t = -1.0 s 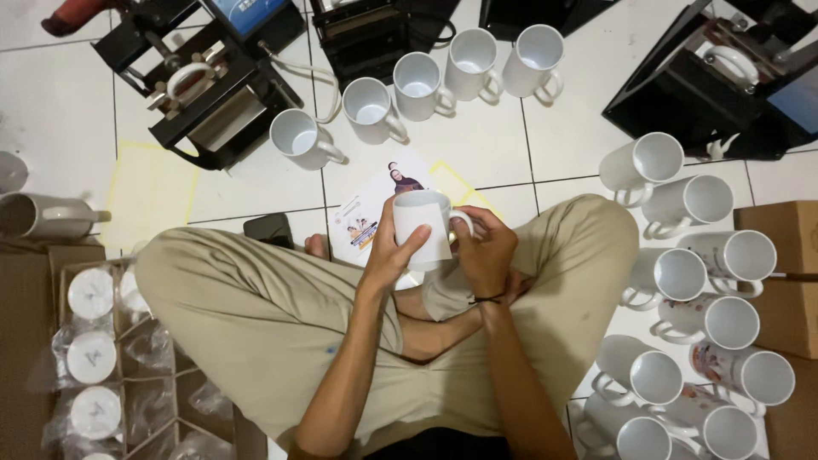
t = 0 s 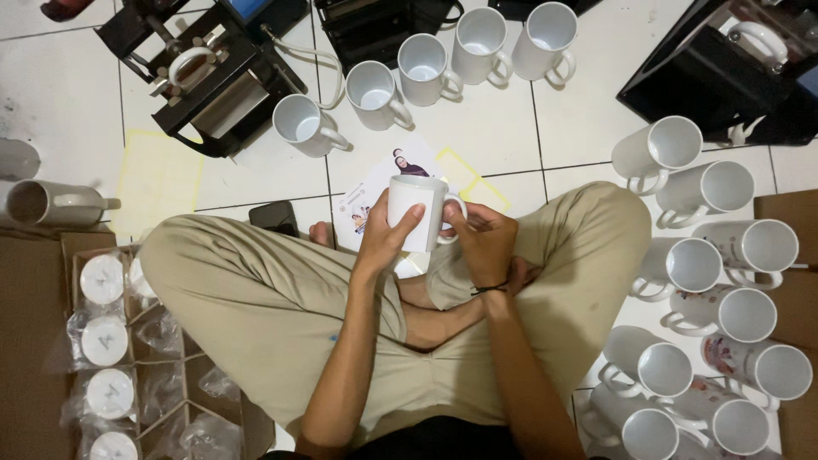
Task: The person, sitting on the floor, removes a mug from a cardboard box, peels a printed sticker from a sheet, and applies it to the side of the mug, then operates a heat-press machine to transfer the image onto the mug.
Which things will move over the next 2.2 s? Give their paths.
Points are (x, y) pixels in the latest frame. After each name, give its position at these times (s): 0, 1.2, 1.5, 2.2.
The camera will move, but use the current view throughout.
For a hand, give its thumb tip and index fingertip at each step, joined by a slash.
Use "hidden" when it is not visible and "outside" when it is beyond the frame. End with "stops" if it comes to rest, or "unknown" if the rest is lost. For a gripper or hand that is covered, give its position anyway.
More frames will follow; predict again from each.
white ceramic mug: (418, 212) (391, 217) stops
left hand: (422, 211)/(415, 203) (406, 229)/(387, 199) (408, 232)/(391, 199) (416, 237)/(398, 197)
right hand: (448, 213)/(452, 211) (410, 251)/(422, 207) (414, 251)/(427, 214) (411, 253)/(424, 216)

